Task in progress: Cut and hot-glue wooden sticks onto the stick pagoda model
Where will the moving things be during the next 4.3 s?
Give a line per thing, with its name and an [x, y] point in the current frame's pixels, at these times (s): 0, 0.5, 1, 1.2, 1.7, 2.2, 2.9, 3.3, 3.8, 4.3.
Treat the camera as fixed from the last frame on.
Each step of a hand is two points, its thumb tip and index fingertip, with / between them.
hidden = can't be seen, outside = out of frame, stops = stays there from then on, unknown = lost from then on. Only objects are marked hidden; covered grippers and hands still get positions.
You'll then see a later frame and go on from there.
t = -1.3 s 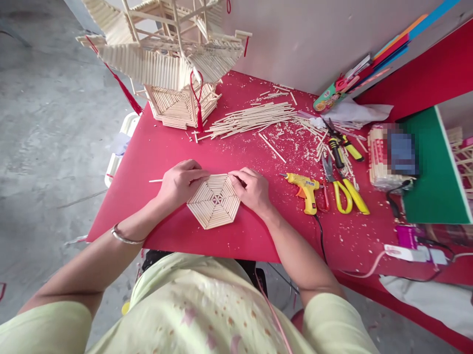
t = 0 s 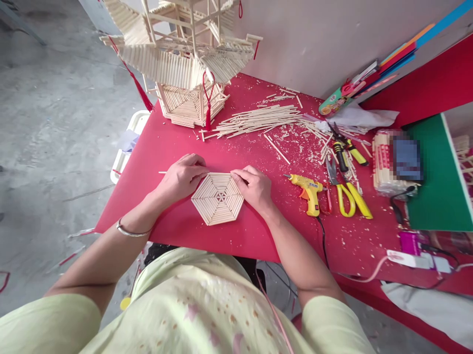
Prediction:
right hand: [233, 174]/[231, 172] [234, 177]/[231, 172] [235, 186]/[233, 172] stops

